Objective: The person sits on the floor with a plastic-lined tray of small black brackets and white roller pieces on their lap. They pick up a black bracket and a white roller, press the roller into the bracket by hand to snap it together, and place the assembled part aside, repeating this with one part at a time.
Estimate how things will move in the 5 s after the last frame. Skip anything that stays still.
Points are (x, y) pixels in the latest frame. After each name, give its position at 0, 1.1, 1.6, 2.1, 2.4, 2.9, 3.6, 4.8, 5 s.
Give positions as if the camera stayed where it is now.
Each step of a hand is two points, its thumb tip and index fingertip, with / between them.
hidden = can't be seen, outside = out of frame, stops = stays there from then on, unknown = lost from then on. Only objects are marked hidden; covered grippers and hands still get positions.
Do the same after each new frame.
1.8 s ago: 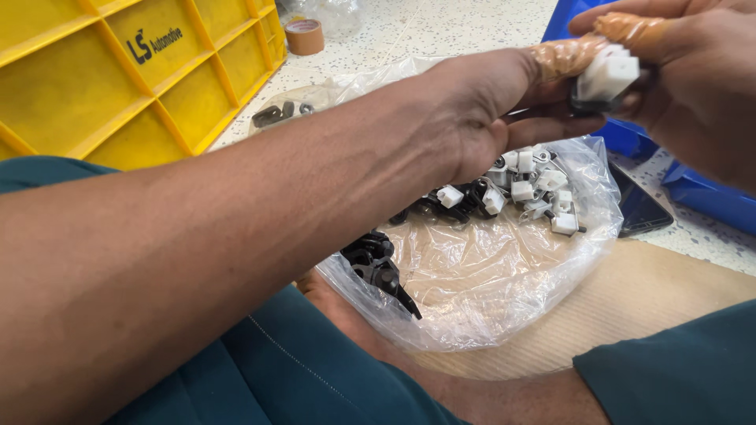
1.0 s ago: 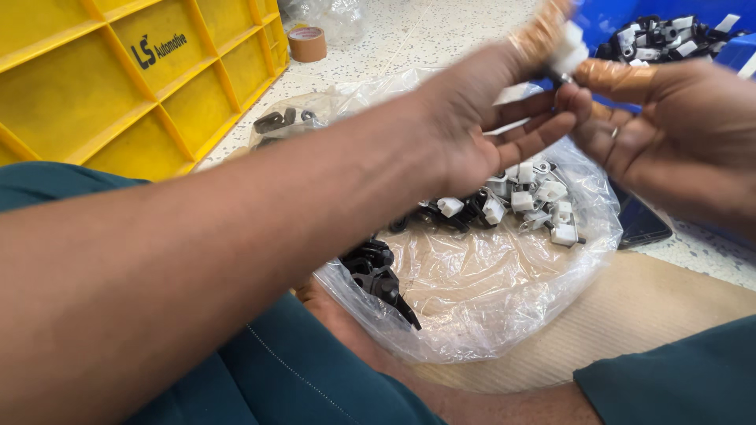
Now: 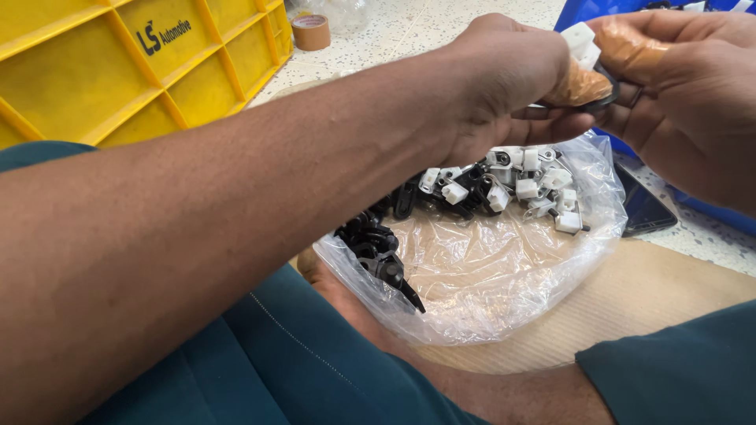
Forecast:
black bracket: hidden hidden (517, 81) (520, 88) (549, 102) (518, 70) (614, 6) hidden hidden
white roller piece with metal tab: hidden (517, 187) (594, 55) (552, 97) (576, 82) (590, 62) (646, 46) hidden hidden
left hand: (580, 58)/(592, 83) (399, 233)/(407, 224) (496, 100)/(502, 77) (526, 111)/(521, 83) (521, 93)/(527, 74) (534, 102)/(531, 88) (586, 55)/(599, 39) unknown
right hand: (610, 26)/(577, 39) (490, 210)/(497, 182) (623, 76)/(592, 73) (595, 109)/(563, 107) (593, 82)/(568, 82) (608, 61)/(593, 61) (664, 60)/(635, 53) unknown

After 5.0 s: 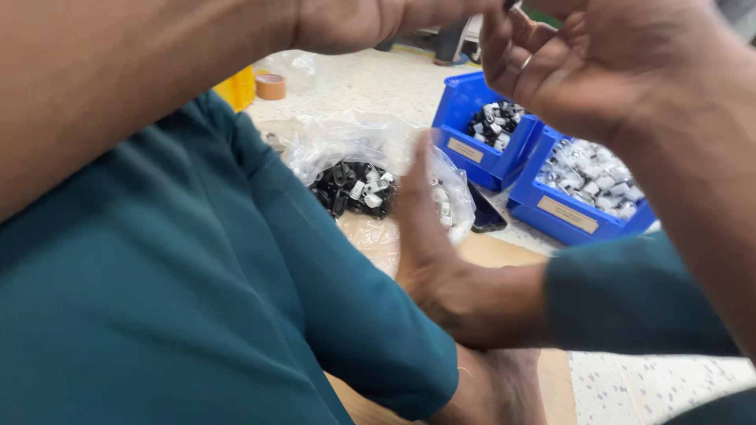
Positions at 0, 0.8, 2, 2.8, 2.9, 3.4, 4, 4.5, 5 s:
black bracket: (481, 68) (429, 172) (420, 148) (421, 165) (421, 165) (417, 161) (406, 155) (416, 154) (426, 152)
white roller piece with metal tab: hidden (433, 157) (427, 137) (408, 144) (408, 143) (405, 142) (403, 142) (406, 140) (429, 142)
right hand: outside (444, 138)/(432, 145) (451, 149)/(442, 154) (429, 145)/(425, 155) (429, 144)/(424, 156) (417, 138)/(414, 137) (428, 144)/(417, 155) (426, 136)/(429, 125) (453, 145)/(448, 150)

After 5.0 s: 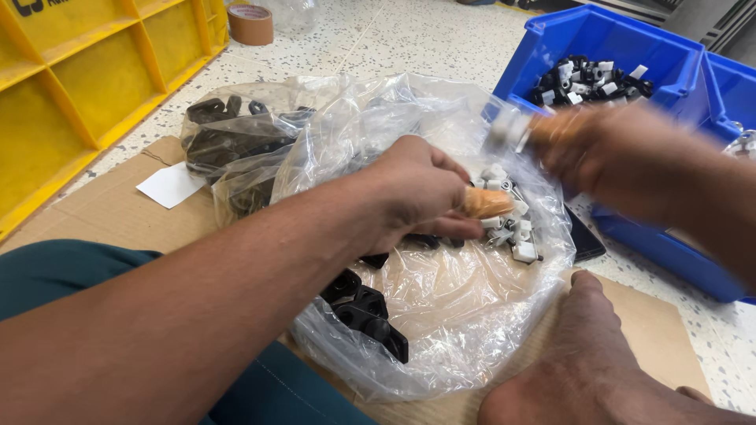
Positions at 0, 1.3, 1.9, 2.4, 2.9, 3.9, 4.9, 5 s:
black bracket: hidden hidden hidden (454, 185) (471, 171) (494, 146) (499, 193) (497, 183)
white roller piece with metal tab: hidden hidden (490, 150) (478, 174) (499, 176) (514, 139) (507, 171) (498, 157)
left hand: (463, 202)/(468, 187) (463, 223)/(467, 212) (455, 194)/(455, 201) (441, 164)/(451, 166) (468, 176)/(477, 167) (480, 143)/(480, 148) (483, 158)/(494, 167) (489, 155)/(502, 165)
right hand: (555, 137)/(538, 141) (520, 205)/(515, 200) (524, 172)/(511, 159) (503, 200)/(488, 168) (506, 192)/(496, 172) (531, 154)/(516, 140) (533, 148)/(506, 142) (534, 141)/(507, 136)

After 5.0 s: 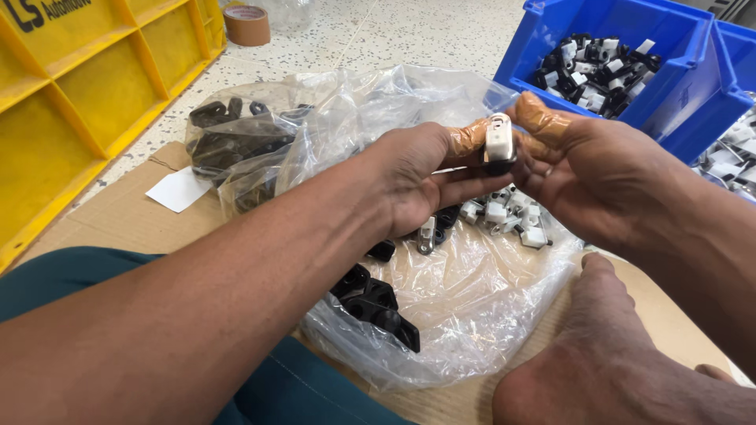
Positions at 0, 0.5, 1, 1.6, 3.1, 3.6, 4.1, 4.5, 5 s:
black bracket: (499, 165) (512, 148) (512, 153) (485, 110) (509, 145) hidden hidden hidden hidden
white roller piece with metal tab: (499, 138) (523, 126) (523, 132) (500, 92) (494, 114) hidden hidden hidden hidden
white roller piece with metal tab: (426, 231) (426, 231) (426, 231) (426, 231) (426, 231) (426, 231) (432, 224) (460, 206) (499, 141)
left hand: (489, 137)/(503, 146) (513, 108)/(523, 119) (513, 112)/(515, 126) (482, 89)/(487, 121) (491, 135)/(506, 144) (404, 192)/(410, 183) (400, 203)/(403, 184) (442, 188)/(426, 188) (446, 148)/(451, 152)
right hand: (534, 120)/(507, 117) (539, 114)/(516, 102) (519, 85)/(488, 95) (524, 105)/(507, 111) (514, 108)/(492, 111) (642, 21)/(628, 34) (413, 244)/(427, 212) (451, 213)/(451, 201) (506, 162)/(491, 138)

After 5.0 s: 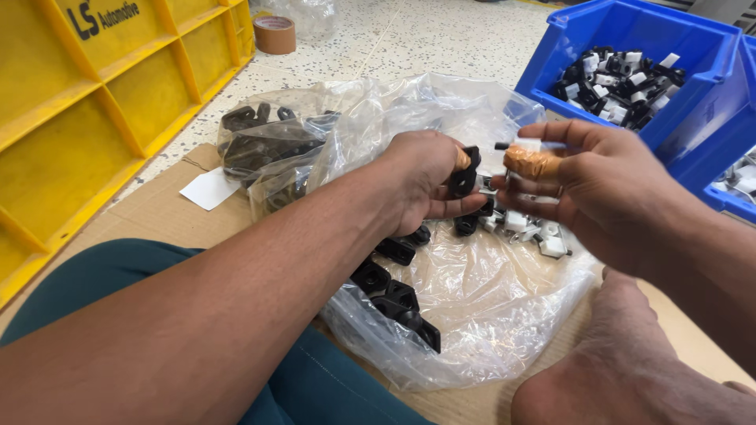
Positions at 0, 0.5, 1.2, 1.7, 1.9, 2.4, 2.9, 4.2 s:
black bracket: (464, 172) (473, 168) (517, 117) (507, 149) (506, 156) (509, 157) (524, 148) (503, 126)
white roller piece with metal tab: (523, 149) (501, 157) (522, 143) (518, 129) (523, 123) (518, 140) (528, 127) (514, 108)
left hand: (466, 156)/(472, 160) (475, 141)/(474, 160) (494, 120)/(512, 103) (498, 136)/(507, 147) (491, 143)/(501, 134) (492, 139)/(503, 136) (507, 117)/(519, 128) (502, 94)/(504, 123)
right hand: (527, 170)/(512, 147) (513, 174)/(500, 141) (548, 134)/(517, 128) (533, 141)/(519, 120) (543, 141)/(522, 122) (547, 126)/(519, 122) (545, 122)/(522, 108) (525, 102)/(501, 110)

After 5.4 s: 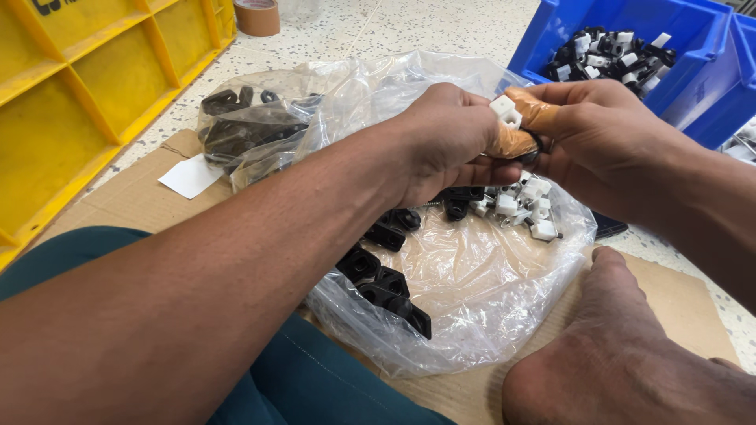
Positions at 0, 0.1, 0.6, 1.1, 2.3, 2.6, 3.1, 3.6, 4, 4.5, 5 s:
black bracket: (528, 146) (527, 144) (489, 119) hidden hidden hidden hidden hidden hidden hidden hidden
black bracket: hidden hidden hidden hidden (448, 174) (463, 168) (481, 98) (507, 101) (486, 131) (494, 149) (497, 138)
white roller piece with metal tab: hidden hidden hidden hidden (510, 133) (491, 146) (506, 116) (525, 122) (504, 114) (512, 121) (501, 114)
left hand: (511, 130)/(521, 137) (515, 127)/(523, 135) (496, 130)/(497, 106) (412, 182)/(419, 167) (457, 157)/(452, 160) (462, 152)/(462, 165) (473, 124)/(481, 114) (480, 110)/(504, 94) (480, 105)/(493, 139) (481, 147)/(484, 138) (487, 112)/(494, 114)
right hand: (521, 94)/(498, 105) (527, 100)/(503, 101) (538, 94)/(511, 113) (654, 26)/(632, 38) (530, 131)/(517, 114) (497, 160)/(497, 129) (513, 129)/(505, 111) (532, 122)/(510, 126) (510, 130)/(499, 105) (524, 137)/(506, 122) (527, 133)/(502, 129)

